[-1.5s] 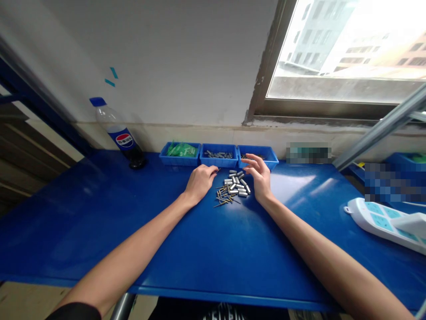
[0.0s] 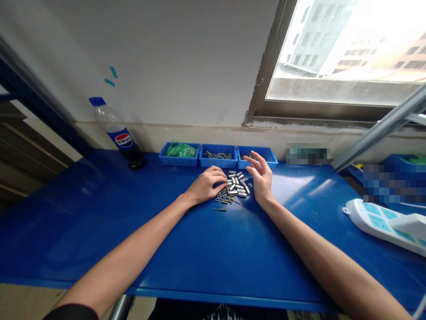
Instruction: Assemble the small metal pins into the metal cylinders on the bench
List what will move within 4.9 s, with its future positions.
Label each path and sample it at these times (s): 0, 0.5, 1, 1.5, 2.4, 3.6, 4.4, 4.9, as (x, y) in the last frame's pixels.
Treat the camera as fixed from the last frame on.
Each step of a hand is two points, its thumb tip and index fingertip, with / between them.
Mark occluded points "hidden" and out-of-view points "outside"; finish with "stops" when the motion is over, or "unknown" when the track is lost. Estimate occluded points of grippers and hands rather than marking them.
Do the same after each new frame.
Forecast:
thin brass pin: (220, 210) (220, 210) (220, 210) (220, 210) (220, 210) (226, 194) (233, 188) hidden
left hand: (227, 184)/(229, 184) (223, 178)/(229, 175) (224, 180)/(224, 180) (223, 177)/(223, 172) (218, 186)/(221, 185) (226, 181)/(222, 175) (217, 184)/(217, 183) (219, 188)/(218, 186)
right hand: (248, 167)/(250, 154) (246, 168)/(247, 157) (245, 170)/(243, 160) (231, 178)/(226, 174) (245, 171)/(246, 156) (234, 192)/(232, 193) (243, 194)/(240, 193) (232, 196)/(230, 192)

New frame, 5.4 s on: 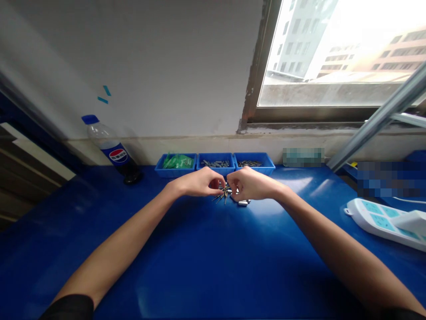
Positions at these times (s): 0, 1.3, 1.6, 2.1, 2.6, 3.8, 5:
left hand: (223, 194)/(222, 194) (208, 189)/(212, 190) (210, 184)/(213, 183) (222, 179)/(222, 176) (222, 182)/(222, 178) (223, 175)/(221, 176) (217, 191)/(219, 186)
right hand: (239, 199)/(236, 198) (239, 172)/(237, 170) (236, 183)/(232, 181) (231, 188)/(227, 182) (231, 178)/(230, 175) (230, 168)/(229, 173) (248, 158)/(246, 157)

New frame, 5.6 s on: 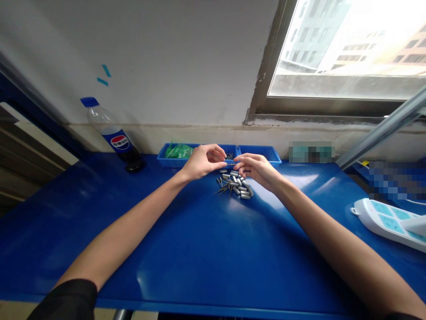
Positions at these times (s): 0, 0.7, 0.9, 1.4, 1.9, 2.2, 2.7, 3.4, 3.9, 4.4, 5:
thin brass pin: (230, 164) (244, 161) hidden hidden hidden hidden hidden hidden hidden hidden hidden
thin brass pin: hidden hidden hidden hidden (220, 182) (221, 178) (230, 168) hidden hidden hidden hidden
left hand: (230, 166)/(225, 158) (226, 177)/(226, 173) (219, 183)/(221, 183) (218, 182)/(222, 181) (216, 182)/(220, 183) (222, 175)/(225, 173) (234, 170)/(224, 164) (213, 179)/(219, 178) (224, 168)/(228, 165) (230, 170)/(228, 164) (224, 186)/(224, 183)
right hand: (239, 159)/(235, 162) (243, 156)/(244, 154) (254, 153)/(256, 146) (251, 156)/(251, 151) (249, 157)/(249, 152) (241, 162)/(239, 158) (234, 169)/(232, 167) (250, 156)/(247, 150) (243, 161)/(240, 159) (234, 167)/(233, 166) (252, 152)/(252, 148)

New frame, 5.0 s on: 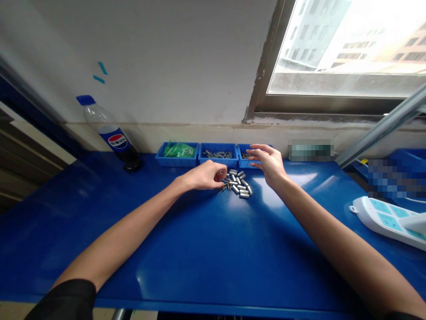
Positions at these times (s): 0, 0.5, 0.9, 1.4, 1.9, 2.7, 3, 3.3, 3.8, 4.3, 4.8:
thin brass pin: hidden (222, 179) (223, 171) (224, 166) hidden hidden hidden hidden hidden hidden hidden
thin brass pin: hidden hidden hidden hidden hidden (228, 168) (229, 166) (241, 160) hidden hidden hidden
thin brass pin: hidden hidden hidden hidden hidden hidden hidden hidden (225, 179) (225, 169) (229, 165)
left hand: (222, 185)/(222, 182) (218, 184)/(222, 181) (221, 172)/(227, 169) (228, 170)/(227, 163) (221, 187)/(221, 185) (225, 170)/(229, 170) (226, 170)/(225, 169) (224, 174)/(227, 174) (223, 181)/(224, 180) (224, 171)/(226, 170) (229, 170)/(229, 165)
right hand: (250, 152)/(251, 148) (246, 155)/(245, 151) (241, 159)/(239, 155) (230, 167)/(229, 166) (254, 152)/(252, 145) (236, 160)/(233, 163) (232, 164)/(230, 165) (243, 153)/(241, 155) (248, 153)/(246, 149) (243, 154)/(240, 155) (232, 165)/(231, 164)

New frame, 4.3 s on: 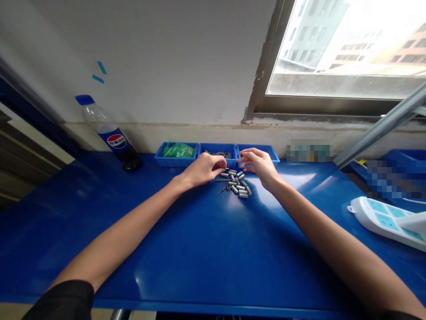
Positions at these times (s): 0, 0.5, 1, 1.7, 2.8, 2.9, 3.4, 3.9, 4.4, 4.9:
thin brass pin: hidden hidden (223, 180) (228, 168) hidden hidden hidden hidden hidden hidden
thin brass pin: hidden hidden hidden hidden hidden (225, 182) (223, 169) (228, 168) (240, 161) hidden
left hand: (224, 171)/(226, 170) (228, 170)/(228, 165) (220, 181)/(221, 183) (225, 171)/(226, 169) (224, 184)/(224, 185) (223, 183)/(222, 185) (224, 171)/(224, 171) (226, 170)/(225, 166) (227, 179)/(225, 177) (221, 189)/(221, 191)
right hand: (243, 154)/(240, 155) (231, 166)/(231, 164) (250, 152)/(250, 148) (239, 160)/(236, 159) (249, 153)/(248, 147) (248, 154)/(247, 147) (242, 158)/(240, 155) (232, 167)/(229, 166) (238, 160)/(238, 158) (248, 155)/(249, 148)

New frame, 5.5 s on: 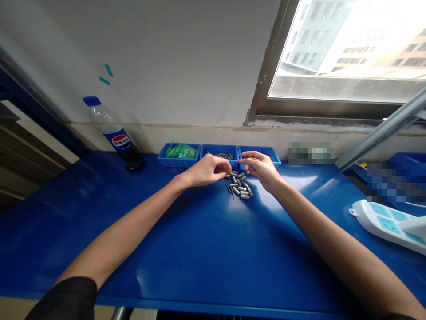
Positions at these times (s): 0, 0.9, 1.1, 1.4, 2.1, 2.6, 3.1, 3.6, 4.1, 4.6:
thin brass pin: (228, 190) (231, 190) (230, 185) (226, 180) (227, 166) (230, 166) hidden hidden hidden hidden
left hand: (226, 175)/(230, 176) (230, 195)/(234, 196) (227, 189)/(228, 193) (225, 183)/(224, 187) (223, 167)/(228, 165) (227, 168)/(230, 160) (228, 187)/(231, 188) (231, 192)/(234, 193) (231, 195)/(233, 198) (230, 193)/(231, 196)
right hand: (240, 161)/(241, 156) (254, 152)/(251, 149) (253, 154)/(249, 151) (252, 154)/(249, 151) (241, 157)/(240, 158) (234, 165)/(232, 165) (251, 152)/(253, 149) (249, 155)/(249, 153) stops

